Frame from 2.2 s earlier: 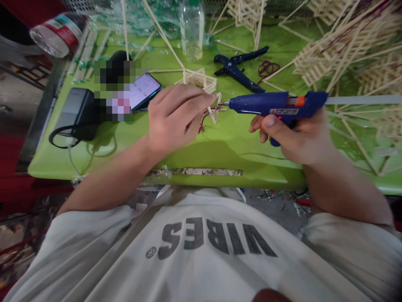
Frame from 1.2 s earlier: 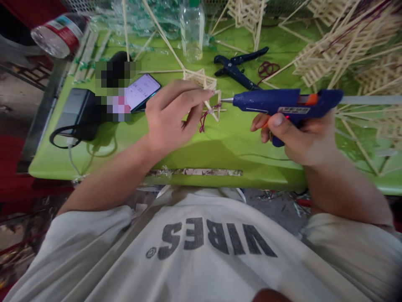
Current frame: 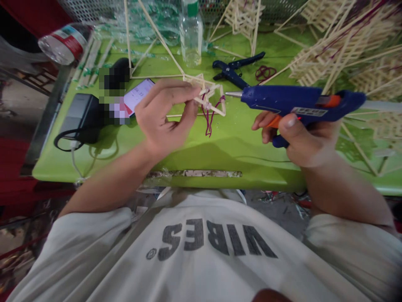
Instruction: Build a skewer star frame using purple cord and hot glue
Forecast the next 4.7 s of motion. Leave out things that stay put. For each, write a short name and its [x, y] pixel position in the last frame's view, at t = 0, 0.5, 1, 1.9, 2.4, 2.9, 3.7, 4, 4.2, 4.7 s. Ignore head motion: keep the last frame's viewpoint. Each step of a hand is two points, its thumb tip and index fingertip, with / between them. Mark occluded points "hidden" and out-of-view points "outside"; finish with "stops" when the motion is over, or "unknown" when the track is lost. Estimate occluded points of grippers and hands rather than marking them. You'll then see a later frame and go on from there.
blue hot glue gun: [303, 103] [301, 106] [308, 102] [313, 101] [311, 102] [316, 99] [303, 106] [289, 125] [274, 129] [280, 128]
small skewer triangle with purple cord: [213, 100] [213, 99] [213, 97] [215, 91] [214, 89] [215, 88] [214, 87] [212, 85] [212, 87] [214, 90]
left hand: [192, 96]/[185, 96] [189, 96]/[182, 95] [195, 97]/[188, 95] [206, 94]/[196, 95] [205, 96]/[195, 94] [205, 95]/[195, 94] [204, 96]/[194, 96] [201, 96]/[192, 93] [203, 97]/[191, 93] [204, 99]/[195, 94]
right hand: [278, 125]/[267, 123] [277, 126]/[266, 126] [285, 124]/[271, 128] [288, 124]/[271, 124] [285, 125]/[271, 124] [288, 123]/[274, 122] [277, 128]/[264, 123] [249, 144]/[259, 128] [246, 145]/[258, 126] [251, 141]/[263, 129]

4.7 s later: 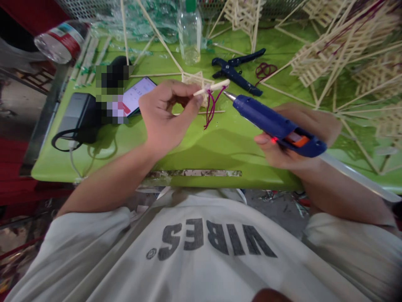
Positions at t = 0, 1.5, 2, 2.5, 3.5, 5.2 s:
blue hot glue gun: [281, 127] [282, 124] [282, 119] [280, 121] [279, 121] [351, 52]
small skewer triangle with purple cord: [213, 88] [215, 91] [214, 84] [213, 81] [215, 84] [191, 56]
left hand: [202, 97]/[194, 92] [209, 100]/[202, 97] [206, 99]/[197, 96] [206, 99]/[196, 96] [205, 97]/[195, 97] [183, 83]/[174, 81]
right hand: [251, 141]/[264, 128] [250, 136]/[280, 139] [251, 133]/[270, 130] [250, 136]/[262, 123] [250, 135]/[261, 121] [303, 85]/[293, 77]

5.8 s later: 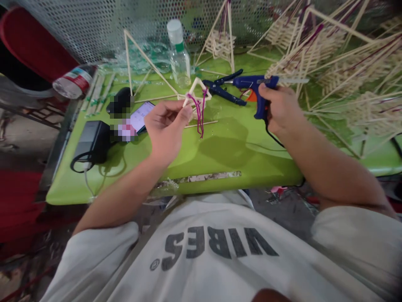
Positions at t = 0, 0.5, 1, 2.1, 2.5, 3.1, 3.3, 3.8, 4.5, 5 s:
blue hot glue gun: [258, 86] [249, 113] [258, 120] stops
small skewer triangle with purple cord: [197, 94] [201, 105] [207, 109] [200, 98] [206, 110] [209, 111] [211, 113] [209, 91] [161, 119] [199, 130]
left hand: [193, 107]/[186, 108] [196, 113]/[188, 110] [201, 118]/[193, 113] [195, 111]/[189, 109] [199, 117]/[195, 113] [198, 119]/[197, 114] [197, 122]/[198, 115] [187, 101]/[184, 96] [150, 129]/[143, 126] [181, 144]/[186, 138]
right hand: [254, 78]/[252, 90] [250, 113]/[256, 121] [229, 124]/[226, 106] [272, 73]/[262, 99] [213, 125]/[209, 124] [231, 109]/[230, 120] [234, 105]/[230, 114] [204, 179]/[197, 175] [202, 153]/[200, 140] [197, 160]/[190, 157]

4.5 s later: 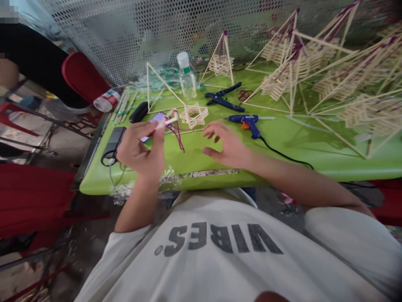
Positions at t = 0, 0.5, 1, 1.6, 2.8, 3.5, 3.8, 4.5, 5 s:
small skewer triangle with purple cord: [168, 119] [197, 129] [181, 101] [141, 108] [223, 112] [215, 130] [213, 134] [231, 139] [223, 155]
left hand: [161, 127]/[156, 124] [183, 139]/[186, 132] [167, 117]/[166, 109] [133, 123]/[126, 117] [204, 141]/[207, 124] [203, 133]/[205, 131] [205, 134]/[207, 135] [211, 163]/[213, 139] [210, 170]/[207, 148]
right hand: [203, 150]/[201, 140] [196, 153]/[192, 153] [199, 147]/[197, 155] [225, 114]/[223, 122] [231, 113]/[233, 126] [222, 128]/[228, 139] [218, 132]/[224, 143] [240, 138]/[236, 145] [229, 157]/[228, 160]

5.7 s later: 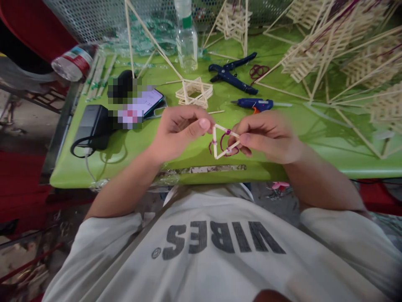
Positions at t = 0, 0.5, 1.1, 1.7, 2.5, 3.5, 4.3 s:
small skewer triangle with purple cord: [224, 141] [216, 128] [177, 78] [210, 113] [220, 134] [221, 130] [218, 129]
left hand: [211, 122]/[214, 130] [207, 109]/[201, 124] [163, 72]/[164, 96] [194, 95]/[192, 112] [214, 120]/[208, 130] [214, 119]/[209, 128] [211, 118]/[206, 127]
right hand: [233, 141]/[236, 150] [227, 140]/[233, 135] [221, 152]/[223, 148] [230, 115]/[255, 115] [231, 130]/[235, 130] [227, 119]/[234, 129] [225, 123]/[233, 130]

